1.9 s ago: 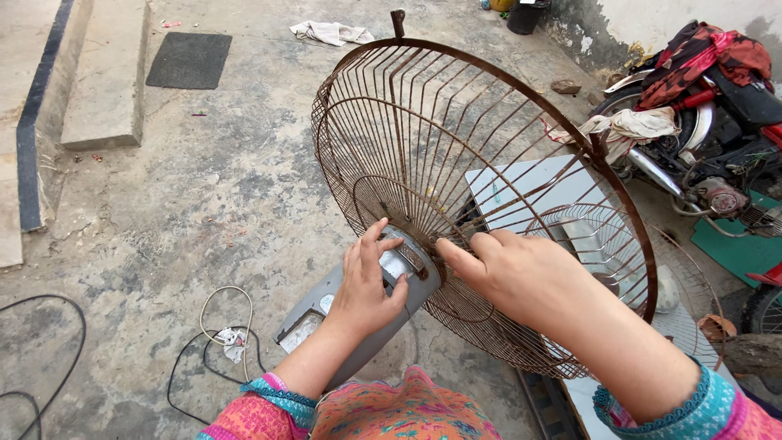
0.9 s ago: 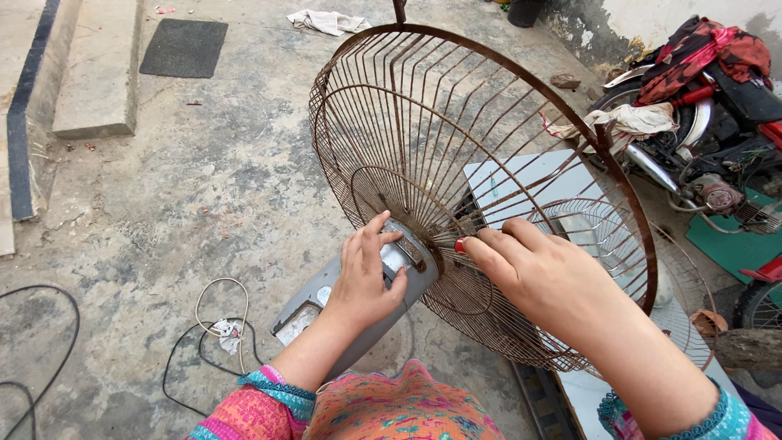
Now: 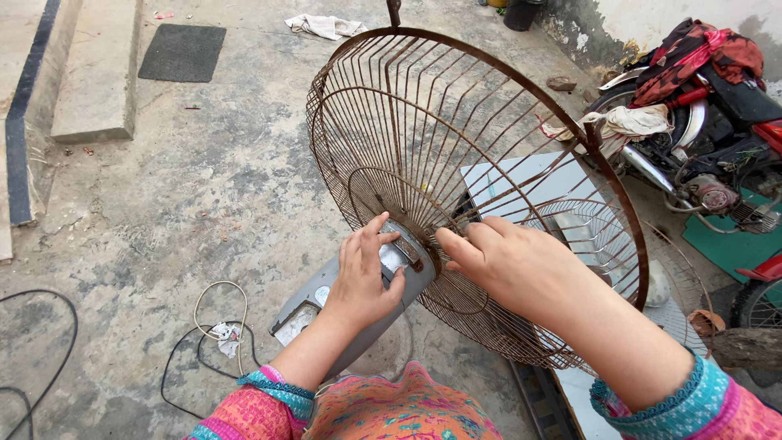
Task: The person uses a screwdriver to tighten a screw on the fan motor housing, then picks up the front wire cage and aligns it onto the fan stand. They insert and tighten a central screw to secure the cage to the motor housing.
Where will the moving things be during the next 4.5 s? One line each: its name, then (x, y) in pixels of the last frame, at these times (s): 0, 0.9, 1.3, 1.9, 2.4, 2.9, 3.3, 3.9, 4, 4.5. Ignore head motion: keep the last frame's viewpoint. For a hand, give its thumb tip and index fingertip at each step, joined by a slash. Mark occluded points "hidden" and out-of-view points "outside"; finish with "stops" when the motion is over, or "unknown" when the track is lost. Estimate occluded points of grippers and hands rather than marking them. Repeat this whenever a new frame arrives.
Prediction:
right hand: (461, 270)/(443, 232) (477, 270)/(447, 243) (480, 268)/(455, 246) (484, 268)/(460, 245) (485, 266)/(464, 240) (485, 266)/(465, 241) (486, 266)/(465, 240) (485, 265)/(462, 241) (484, 264)/(461, 241) (456, 259)/(454, 219)

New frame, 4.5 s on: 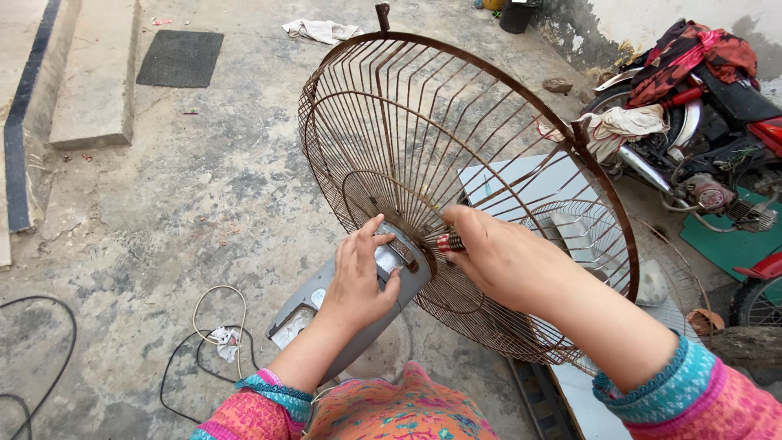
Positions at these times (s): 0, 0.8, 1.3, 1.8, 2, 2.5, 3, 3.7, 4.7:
red and black handled screwdriver: (446, 242) (448, 253) (443, 249) (432, 254) (439, 248) stops
right hand: (452, 258)/(450, 219) (473, 270)/(420, 252) (447, 265)/(446, 197) (456, 290)/(427, 273) (444, 267)/(448, 226) (460, 275)/(442, 248) (439, 256)/(456, 228) (462, 267)/(445, 240) (457, 273)/(453, 233)

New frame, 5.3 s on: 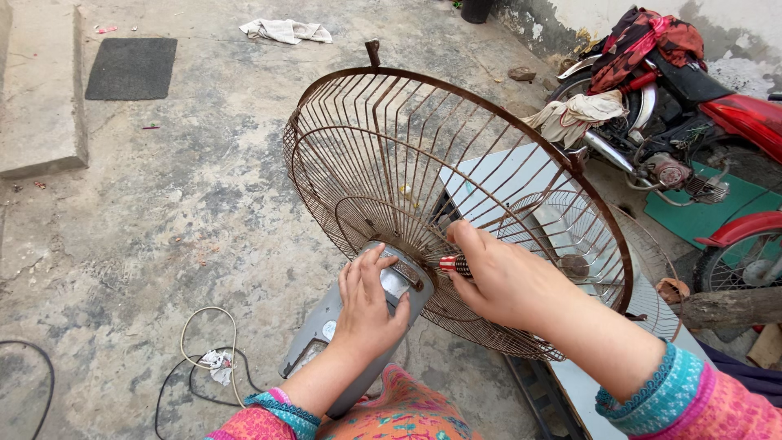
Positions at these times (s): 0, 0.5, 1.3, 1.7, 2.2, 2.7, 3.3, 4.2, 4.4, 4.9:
right hand: (455, 276)/(456, 235) (462, 281)/(442, 266) (462, 300)/(430, 305) (452, 271)/(454, 235) (465, 285)/(466, 259) (464, 286)/(466, 255) (464, 288)/(444, 266) (457, 278)/(434, 260) (456, 275)/(444, 245) (472, 292)/(449, 278)

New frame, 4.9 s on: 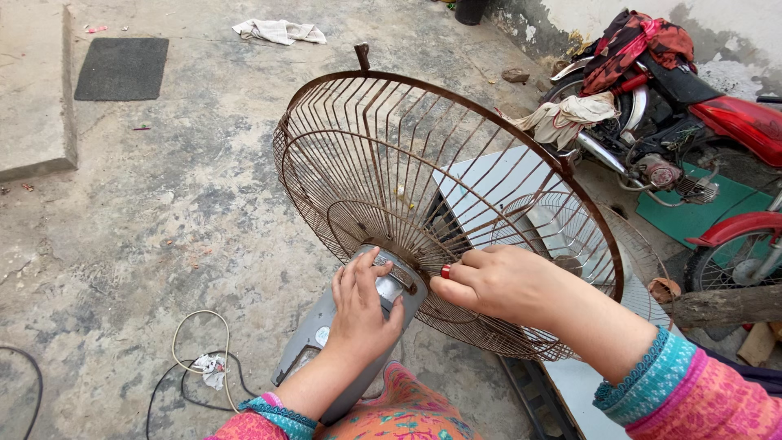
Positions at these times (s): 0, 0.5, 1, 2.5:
red and black handled screwdriver: (447, 271) (442, 272) (437, 272) (779, 418)
left hand: (397, 301)/(373, 250) (399, 301)/(375, 250) (397, 300)/(374, 249) outside/(745, 411)
right hand: (465, 293)/(442, 279) (449, 278)/(428, 254) (439, 270)/(436, 240) outside

